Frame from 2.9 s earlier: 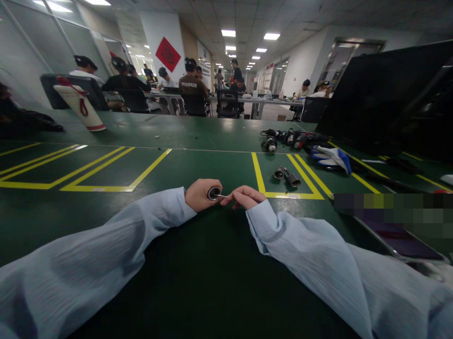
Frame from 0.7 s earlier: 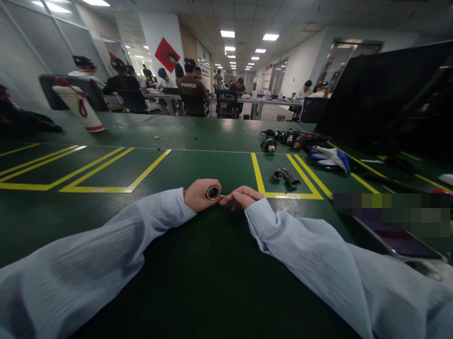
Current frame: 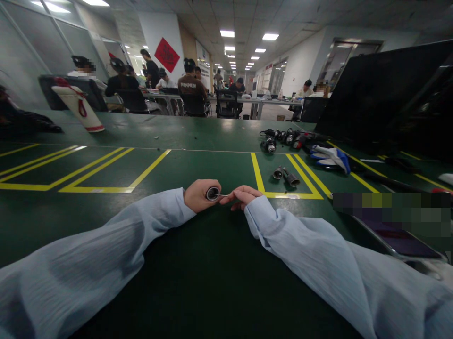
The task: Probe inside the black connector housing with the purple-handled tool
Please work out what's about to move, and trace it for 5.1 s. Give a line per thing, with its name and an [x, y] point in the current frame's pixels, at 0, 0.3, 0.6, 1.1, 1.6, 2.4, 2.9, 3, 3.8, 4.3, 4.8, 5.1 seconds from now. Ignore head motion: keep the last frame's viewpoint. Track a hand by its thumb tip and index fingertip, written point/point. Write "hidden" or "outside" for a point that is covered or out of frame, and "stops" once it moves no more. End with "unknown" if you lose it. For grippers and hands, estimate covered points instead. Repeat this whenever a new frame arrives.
black cylindrical connector housing: [212, 193] [211, 193] [212, 192] [213, 192] [210, 191] [211, 194] [210, 191] [210, 190] [219, 202] stops
purple-handled screwdriver: [234, 197] [236, 197] [235, 195] [231, 194] [231, 194] [233, 194] [234, 195] [237, 196] [245, 190] [245, 192] [251, 202] [251, 202]
left hand: [222, 198]/[217, 197] [223, 199]/[217, 197] [223, 197]/[218, 196] [221, 197]/[218, 195] [221, 196]/[216, 194] [226, 200]/[216, 199] [224, 196]/[215, 196] [225, 197]/[215, 195] [237, 236]/[232, 227] [230, 227]/[226, 219] [219, 190]/[218, 204] [222, 195]/[220, 205]
right hand: [231, 192]/[232, 198] [234, 190]/[235, 196] [235, 190]/[234, 197] [231, 192]/[227, 198] [232, 191]/[228, 197] [233, 191]/[232, 196] [234, 190]/[234, 195] [238, 186]/[237, 195] [250, 178]/[250, 188] [249, 175]/[249, 191] [234, 187]/[246, 212] [232, 189]/[244, 212]

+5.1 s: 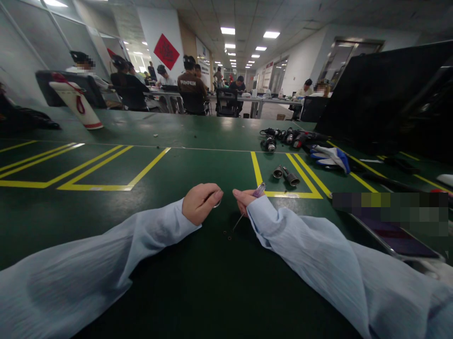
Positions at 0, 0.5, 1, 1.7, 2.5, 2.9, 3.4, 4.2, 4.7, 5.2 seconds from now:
black cylindrical connector housing: [217, 202] [221, 275] [221, 264] [223, 262] [222, 261] [220, 262] [222, 263] [224, 267] [227, 268] [223, 260]
purple-handled screwdriver: [251, 202] [263, 213] [312, 275] [301, 288] [300, 306] [313, 295] [300, 290] [294, 282] [286, 268] [293, 275]
left hand: [222, 194]/[220, 204] [233, 284]/[234, 256] [231, 275]/[234, 252] [227, 268]/[240, 256] [221, 264]/[235, 264] [214, 263]/[230, 267] [219, 264]/[233, 266] [226, 274]/[238, 262] [229, 267]/[241, 262] [226, 263]/[236, 254]
right hand: [232, 188]/[244, 212] [247, 195]/[259, 222] [271, 250]/[278, 297] [255, 267]/[264, 294] [248, 283]/[264, 306] [263, 264]/[273, 301] [254, 266]/[265, 298] [251, 260]/[264, 296] [245, 246]/[256, 288] [252, 250]/[260, 288]

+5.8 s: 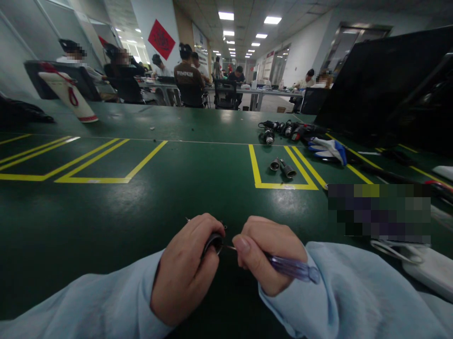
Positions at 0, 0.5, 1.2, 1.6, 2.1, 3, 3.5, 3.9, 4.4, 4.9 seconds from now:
purple-handled screwdriver: [275, 263] [275, 266] [274, 267] [274, 266] [275, 266] [274, 263] [272, 259] [270, 250] [263, 216] [260, 216]
left hand: [209, 244]/[224, 244] [211, 242]/[224, 242] [210, 245]/[224, 245] [210, 245]/[225, 244] [207, 244]/[224, 243] [214, 250]/[224, 242] [215, 245]/[224, 240] [209, 242]/[222, 244] [212, 246]/[220, 245] [218, 243]/[217, 237]
right hand: [235, 244]/[245, 272] [234, 247]/[245, 273] [235, 247]/[244, 272] [234, 246]/[243, 271] [233, 246]/[244, 272] [234, 244]/[244, 269] [235, 238]/[241, 270] [235, 230]/[241, 269] [239, 198]/[245, 227] [232, 206]/[242, 232]

